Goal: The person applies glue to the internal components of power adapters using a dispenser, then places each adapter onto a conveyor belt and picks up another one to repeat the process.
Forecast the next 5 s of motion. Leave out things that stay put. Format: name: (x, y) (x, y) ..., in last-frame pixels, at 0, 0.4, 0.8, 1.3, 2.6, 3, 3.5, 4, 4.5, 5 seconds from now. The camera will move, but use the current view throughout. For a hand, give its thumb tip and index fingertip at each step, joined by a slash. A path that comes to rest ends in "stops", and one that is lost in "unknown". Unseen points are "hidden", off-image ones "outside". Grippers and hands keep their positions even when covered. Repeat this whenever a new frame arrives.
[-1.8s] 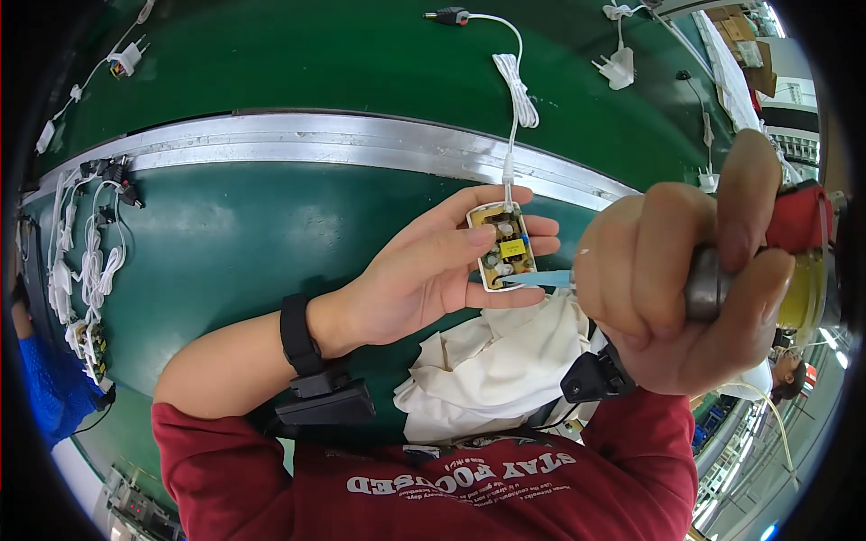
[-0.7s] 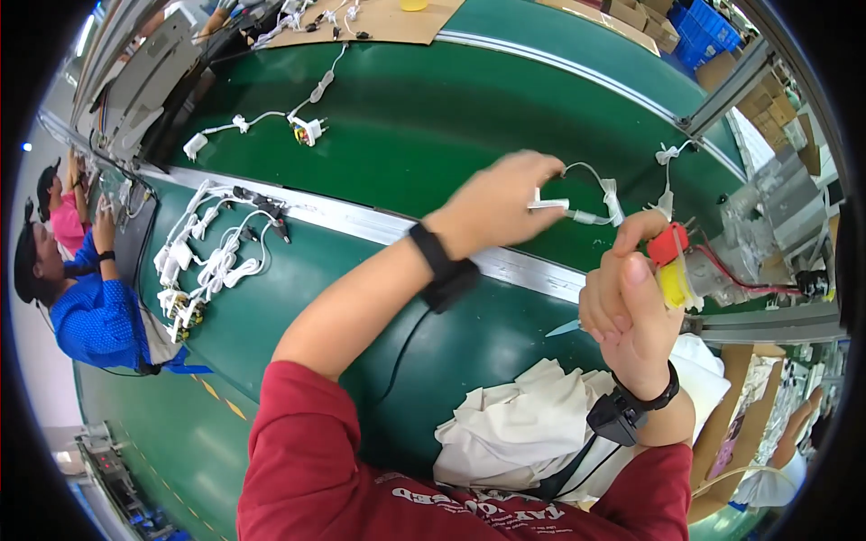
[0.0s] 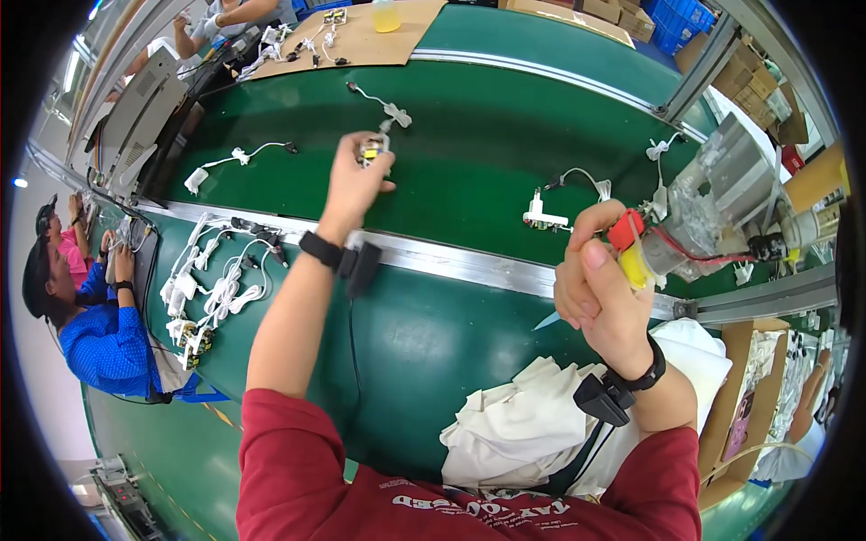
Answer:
glue dispenser with blue nozzle: (639, 262) (663, 229) (641, 246) (638, 250) (613, 268) (626, 267) (630, 258) (614, 256) (609, 236) (638, 210)
white power adapter with cable: (371, 151) (532, 327) (533, 340) (527, 329) hidden (528, 302) (537, 244) (543, 183) stops
white power adapter with cable: (196, 344) (196, 344) (196, 344) (196, 344) (196, 344) (196, 344) (196, 344) (199, 340) (218, 203) (476, 255)
left hand: (392, 156)/(376, 142) (538, 327)/(545, 303) (540, 350)/(556, 312) (534, 338)/(549, 306) unknown
right hand: (592, 242)/(585, 245) (610, 207)/(611, 218) (606, 216)/(606, 238) (616, 216)/(604, 228) (588, 260)/(588, 259) (599, 247)/(581, 231) (602, 226)/(577, 230) (581, 226)/(563, 234) (564, 213)/(549, 224) (593, 182)/(580, 200)

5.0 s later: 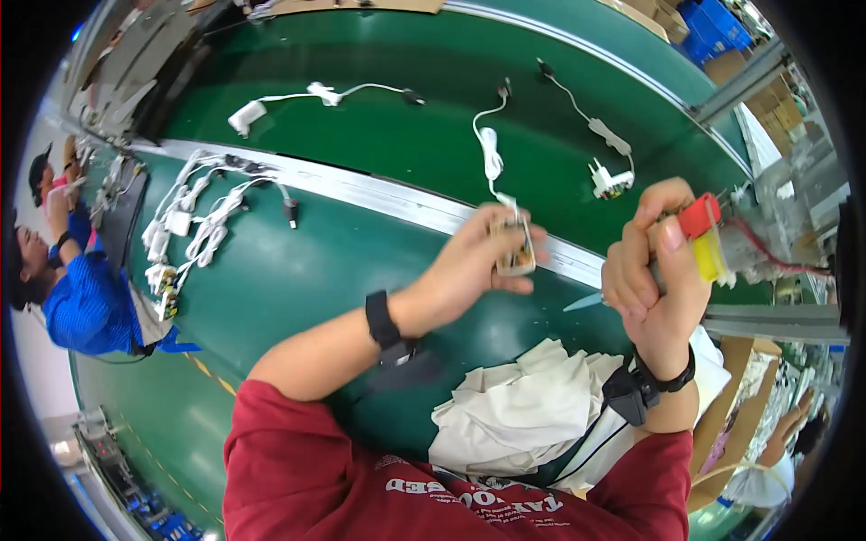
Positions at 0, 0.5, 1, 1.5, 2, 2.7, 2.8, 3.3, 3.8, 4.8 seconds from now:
glue dispenser with blue nozzle: (706, 254) (683, 226) (675, 217) (663, 227) (638, 227) (643, 208) (637, 214) (659, 213) (667, 215) (646, 208)
white power adapter with cable: (513, 243) (536, 299) (531, 285) (516, 257) (515, 242) (516, 225) (516, 218) (538, 138) stops
white power adapter with cable: (248, 116) (248, 116) (248, 116) (248, 116) (248, 116) (248, 116) (248, 116) (248, 116) (416, 193) (514, 293)
left hand: (522, 229)/(529, 214) (543, 322)/(561, 287) (538, 313)/(556, 280) (524, 281)/(542, 256) (521, 268)/(545, 252) (526, 257)/(547, 244) (542, 244)/(558, 223) (431, 123)/(422, 86) (420, 168)/(421, 172) (525, 315)/(544, 281)
right hand: (673, 212)/(648, 220) (656, 188)/(636, 209) (655, 181)/(633, 197) (651, 202)/(627, 216) (611, 201)/(602, 209) (623, 192)/(596, 177) (623, 194)/(594, 177) (616, 183)/(597, 184) (632, 179)/(610, 183) (623, 172)/(606, 195)

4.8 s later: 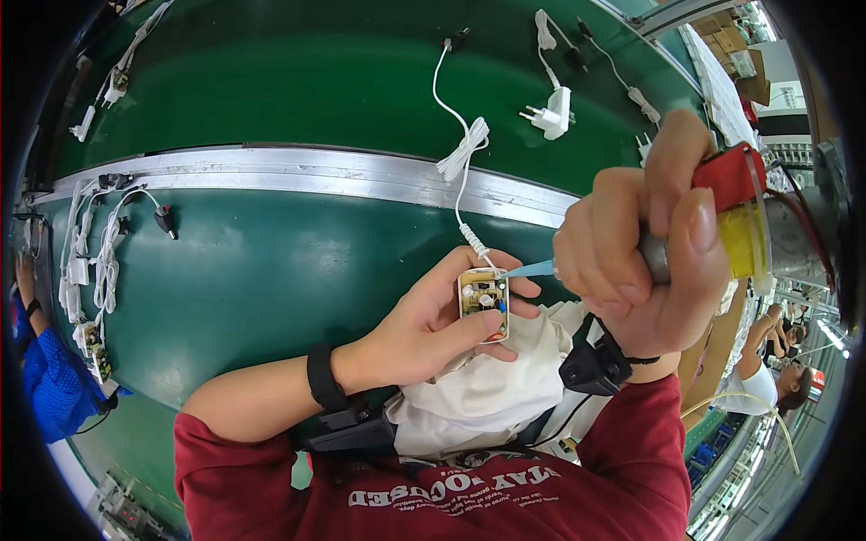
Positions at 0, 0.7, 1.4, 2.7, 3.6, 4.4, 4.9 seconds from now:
glue dispenser with blue nozzle: (740, 238) (727, 260) (693, 274) (700, 203) (696, 206) (700, 226) (723, 215)
white power adapter with cable: (483, 304) (462, 270) (474, 272) (506, 96) stops
white power adapter with cable: (88, 337) (88, 337) (88, 337) (88, 337) (89, 339) hidden (460, 246)
left hand: (497, 318)/(517, 265) (472, 269)/(491, 229) (468, 263)/(502, 230) (121, 236)/(102, 214) (91, 341)/(82, 338) unknown
right hand: (716, 167)/(659, 186) (721, 215)/(649, 185) (703, 282)/(616, 200) (659, 140)/(602, 138) (654, 143)/(600, 147) (653, 164)/(597, 165) (688, 148)/(637, 145)

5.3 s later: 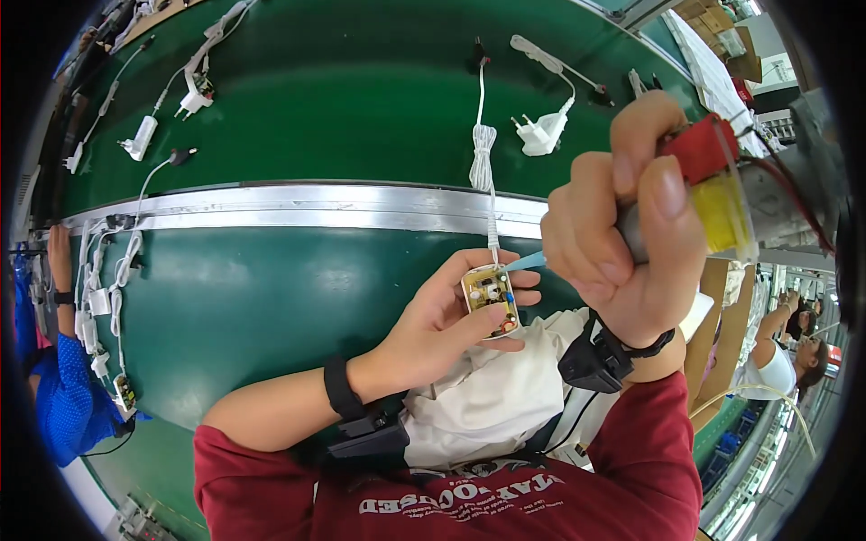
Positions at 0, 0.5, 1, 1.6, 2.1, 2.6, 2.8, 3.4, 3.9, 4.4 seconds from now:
glue dispenser with blue nozzle: (717, 210) (701, 178) (697, 195) (692, 215) (671, 187) (662, 185) (737, 204) (728, 205) (728, 134) (689, 117)
white power adapter with cable: (491, 300) (473, 283) (453, 265) (470, 264) (467, 254) (461, 146) (435, 80) (555, 99) stops
white power adapter with cable: (141, 137) (141, 137) (141, 137) (141, 137) (141, 137) (141, 137) (141, 137) (233, 67) (459, 265) (462, 271)
right hand: (673, 139)/(627, 166) (650, 97)/(601, 130) (636, 137)/(589, 155) (617, 169)/(570, 169) (589, 148)/(553, 150) (610, 137)/(549, 122) (664, 127)/(572, 120) (609, 130)/(549, 131) (650, 43)/(594, 68) (616, 21)/(569, 71)

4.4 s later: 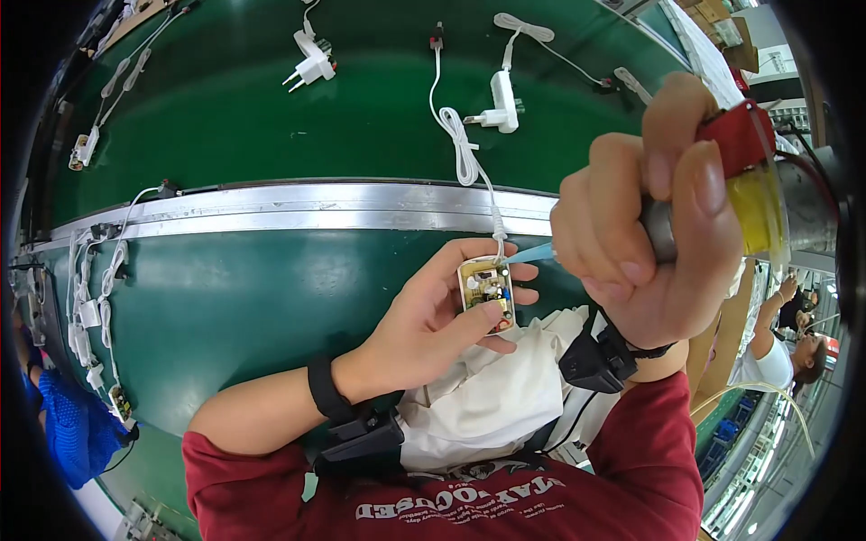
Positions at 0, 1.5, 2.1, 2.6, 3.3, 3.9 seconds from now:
glue dispenser with blue nozzle: (751, 212) (738, 252) (759, 249) (757, 249) (723, 223) (763, 213)
white power adapter with cable: (487, 295) (463, 266) (482, 267) (521, 212) (578, 123) (578, 123)
white power adapter with cable: (314, 62) (314, 62) (314, 62) (314, 62) (303, 81) (463, 314)
left hand: (499, 307)/(512, 250) (465, 253)/(495, 216) (476, 253)/(503, 218) (543, 147)/(542, 104) (355, 94)/(342, 61) (476, 301)/(489, 258)
right hand: (712, 100)/(642, 125) (714, 234)/(636, 213) (718, 195)/(631, 144) (717, 185)/(638, 156) (662, 173)/(608, 154) (709, 114)/(631, 119)

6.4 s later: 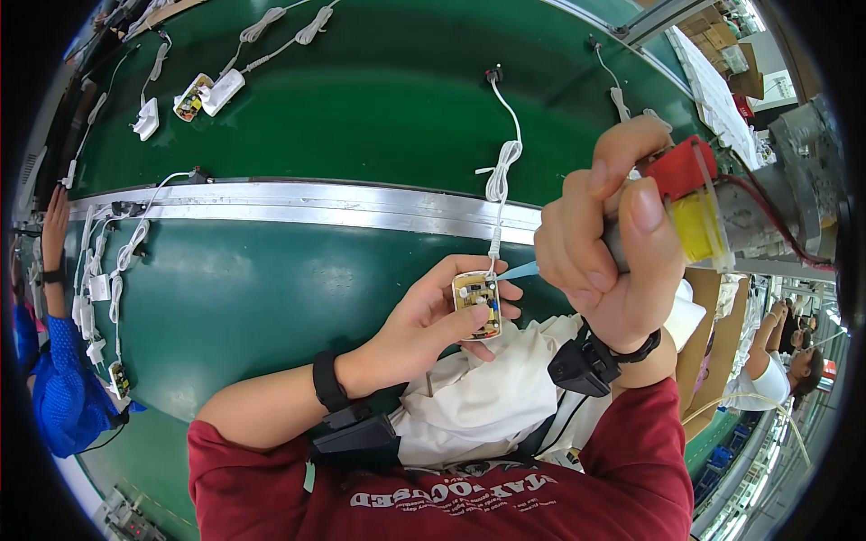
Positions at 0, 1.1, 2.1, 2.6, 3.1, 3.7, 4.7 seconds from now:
glue dispenser with blue nozzle: (695, 226) (692, 262) (680, 284) (695, 264) (718, 329) (737, 289) (754, 290)
white power adapter with cable: (476, 306) (447, 283) (448, 286) (460, 283) (489, 209) (522, 120) (522, 120)
white power adapter with cable: (222, 92) (222, 92) (222, 92) (222, 92) (222, 92) (328, 47) (413, 330)
left hand: (487, 310)/(500, 266) (450, 280)/(472, 233) (431, 260)/(480, 234) (440, 263)/(485, 236) (533, 136)/(533, 108) (374, 68)/(378, 49) (456, 329)/(482, 269)
right hand: (656, 163)/(600, 170) (629, 208)/(595, 202) (602, 264)/(579, 229) (644, 234)/(582, 165) (653, 297)/(585, 200) (630, 233)/(588, 179) (682, 116)/(599, 163)

